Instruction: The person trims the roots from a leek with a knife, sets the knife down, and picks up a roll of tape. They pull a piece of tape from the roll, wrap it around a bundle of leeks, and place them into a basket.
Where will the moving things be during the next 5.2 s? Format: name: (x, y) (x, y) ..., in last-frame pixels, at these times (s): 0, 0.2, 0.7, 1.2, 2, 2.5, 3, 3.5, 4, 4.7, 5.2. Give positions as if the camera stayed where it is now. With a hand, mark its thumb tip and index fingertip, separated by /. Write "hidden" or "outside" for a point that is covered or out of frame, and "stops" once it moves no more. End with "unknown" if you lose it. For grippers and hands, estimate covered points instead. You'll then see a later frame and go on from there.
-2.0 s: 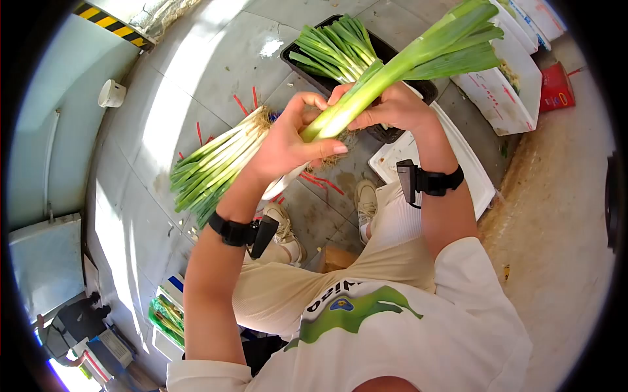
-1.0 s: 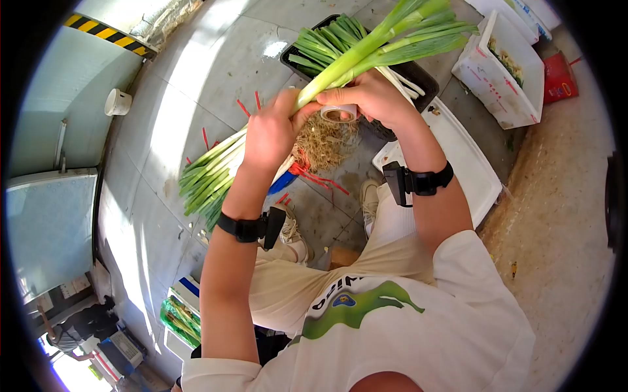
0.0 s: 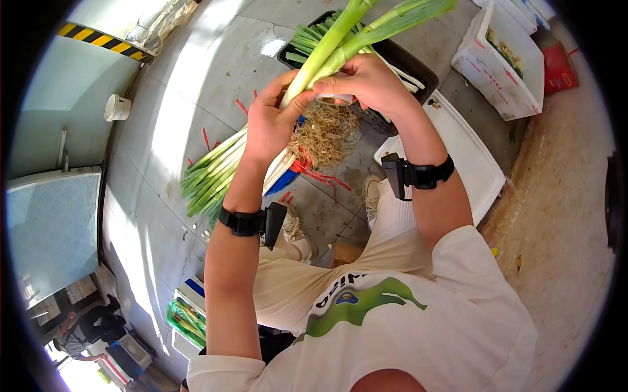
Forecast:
bundle of two leeks: (310, 73) (311, 72) (326, 84) (334, 88) (315, 76) (308, 78) (314, 72) (304, 73) (297, 70) (328, 82) (334, 97)
roll of clear tape: (335, 96) (340, 95) hidden hidden (358, 80) (342, 91) (339, 92) (332, 96) (330, 85) (342, 105) (338, 128)
left hand: (311, 90)/(304, 72) (312, 92)/(307, 76) (312, 92)/(324, 96) (317, 91)/(334, 106) (272, 127)/(269, 103) (315, 105)/(287, 81) (327, 83)/(302, 70) (311, 80)/(294, 83) (289, 72)/(291, 87) (322, 108)/(320, 92) (321, 132)/(313, 98)
right hand: (314, 84)/(318, 79) (316, 86)/(320, 74) (330, 100)/(313, 59) (334, 109)/(319, 82) (343, 48)/(339, 50) (324, 59)/(327, 63) (322, 57)/(325, 65) (315, 59)/(316, 69) (315, 82)/(310, 52) (327, 91)/(315, 75) (325, 109)/(316, 90)

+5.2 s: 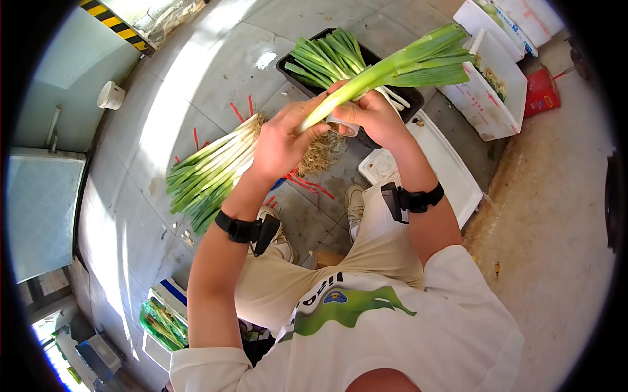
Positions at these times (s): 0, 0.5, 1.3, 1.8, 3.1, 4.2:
bundle of two leeks: (341, 96) (329, 89) (329, 85) (319, 86) (338, 72) (331, 71)
roll of clear tape: (342, 123) (337, 113) (344, 106) (330, 110) (346, 95) (347, 88)
left hand: (327, 125)/(324, 94) (312, 118)/(311, 95) (326, 116)/(307, 79) (307, 112)/(306, 81) (321, 103)/(322, 70) (325, 97)/(321, 62)
right hand: (334, 104)/(325, 89) (334, 120)/(321, 89) (329, 91)/(321, 77) (318, 96)/(308, 81) (338, 85)/(327, 66) (339, 68)/(332, 65)

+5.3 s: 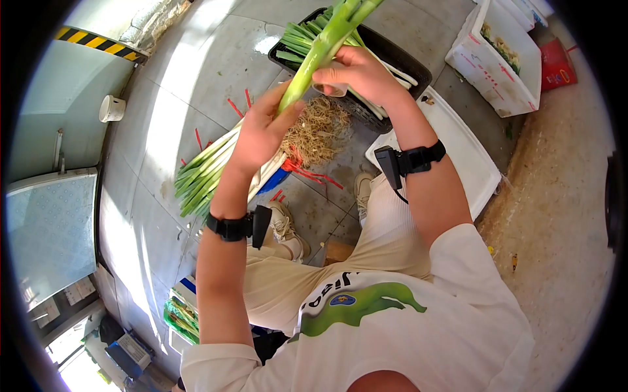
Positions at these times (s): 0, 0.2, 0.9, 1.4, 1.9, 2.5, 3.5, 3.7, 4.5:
bundle of two leeks: (306, 72) (299, 70) (289, 64) (312, 72) (297, 64) (303, 83) (290, 74) (291, 77) (292, 64)
roll of clear tape: (331, 83) (327, 82) (317, 87) (328, 86) (317, 91) (327, 93) (317, 89) (323, 83) (315, 94)
left hand: (302, 105)/(296, 71) (302, 98)/(285, 61) (277, 93)/(270, 58) (299, 110)/(302, 78) (290, 87)/(279, 66) (288, 94)/(306, 87) (288, 97)/(273, 79) (284, 97)/(281, 84) (296, 78)/(283, 62)
right hand: (314, 77)/(306, 68) (309, 67)/(305, 65) (302, 82)/(296, 71) (314, 85)/(296, 63) (300, 74)/(294, 70) (311, 90)/(292, 65) (306, 87)/(293, 61) (310, 84)/(301, 58) (297, 80)/(288, 70)

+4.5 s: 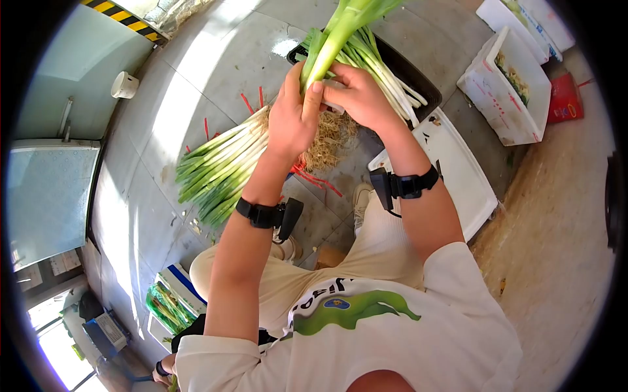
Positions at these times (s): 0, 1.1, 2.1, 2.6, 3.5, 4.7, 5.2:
bundle of two leeks: (316, 67) (312, 69) (312, 71) (310, 70) (294, 71) (286, 77) (276, 109)
roll of clear tape: (333, 98) (333, 96) (333, 91) (332, 98) (317, 92) (322, 97) (303, 118)
left hand: (319, 80)/(307, 64) (309, 78)/(315, 88) (317, 82)/(312, 83) (312, 79)/(308, 92) (313, 76)/(282, 81) (288, 82)/(296, 102) (292, 109)/(275, 76)
right hand: (319, 83)/(311, 72) (315, 81)/(310, 78) (322, 82)/(318, 61) (324, 95)/(321, 54) (313, 88)/(327, 51) (331, 56)/(319, 63) (280, 103)/(278, 101)

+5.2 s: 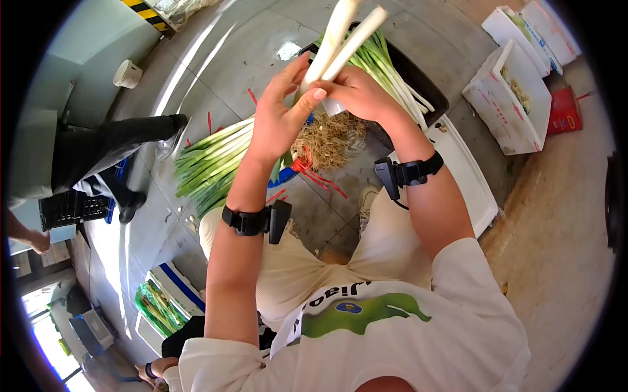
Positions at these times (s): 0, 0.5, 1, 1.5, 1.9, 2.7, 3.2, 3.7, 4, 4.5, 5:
bundle of two leeks: (306, 90) (299, 107) (302, 111) (303, 124) (267, 140) (257, 140) (261, 139) (262, 139) (263, 140) (268, 138) (273, 142)
roll of clear tape: (333, 104) (324, 126) (324, 135) (327, 139) (313, 126) (280, 110) (289, 109) (288, 111) (288, 110) (290, 107) (293, 114)
left hand: (327, 89)/(309, 57) (300, 96)/(303, 91) (311, 98)/(312, 89) (319, 112)/(315, 103) (273, 112)/(272, 110) (281, 124)/(272, 121) (281, 121)/(276, 118) (282, 120)/(278, 117) (281, 121)/(276, 117) (290, 123)/(282, 113) (297, 129)/(289, 122)
right hand: (312, 85)/(306, 85) (298, 115)/(300, 111) (306, 120)/(304, 116) (312, 127)/(308, 118) (323, 120)/(303, 92) (291, 121)/(289, 111) (298, 122)/(292, 104) (294, 122)/(287, 99) (295, 122)/(286, 100) (302, 111)/(302, 83) (304, 116)/(297, 93)

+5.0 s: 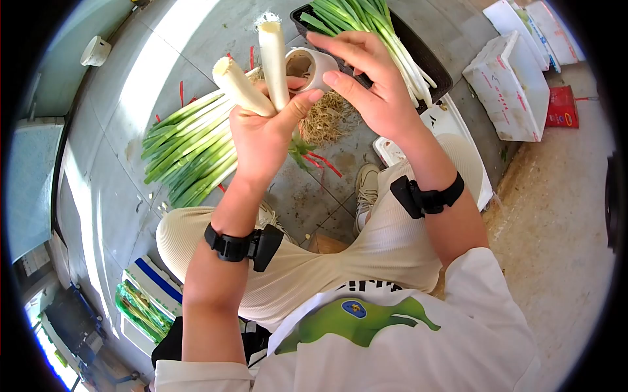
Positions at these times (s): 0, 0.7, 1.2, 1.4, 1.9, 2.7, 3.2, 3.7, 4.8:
bundle of two leeks: (276, 110) (280, 114) (282, 113) (282, 116) (285, 117) (270, 103) (266, 106) (288, 101) (270, 75)
roll of clear tape: (310, 71) (306, 75) (311, 76) (315, 80) (324, 87) (299, 58) (305, 61) (336, 51) (363, 52)
left hand: (314, 92)/(300, 82) (316, 94)/(303, 87) (318, 94)/(306, 88) (321, 98)/(307, 92) (326, 103)/(313, 96) (309, 84)/(289, 76) (309, 94)/(286, 77) (324, 89)/(308, 65) (288, 55)/(286, 31)
right hand: (328, 74)/(321, 40) (327, 77)/(314, 49) (328, 72)/(327, 55) (334, 74)/(334, 63) (341, 71)/(342, 69) (331, 94)/(336, 90) (338, 97)/(340, 53) (343, 74)/(337, 59) (364, 67)/(360, 60)

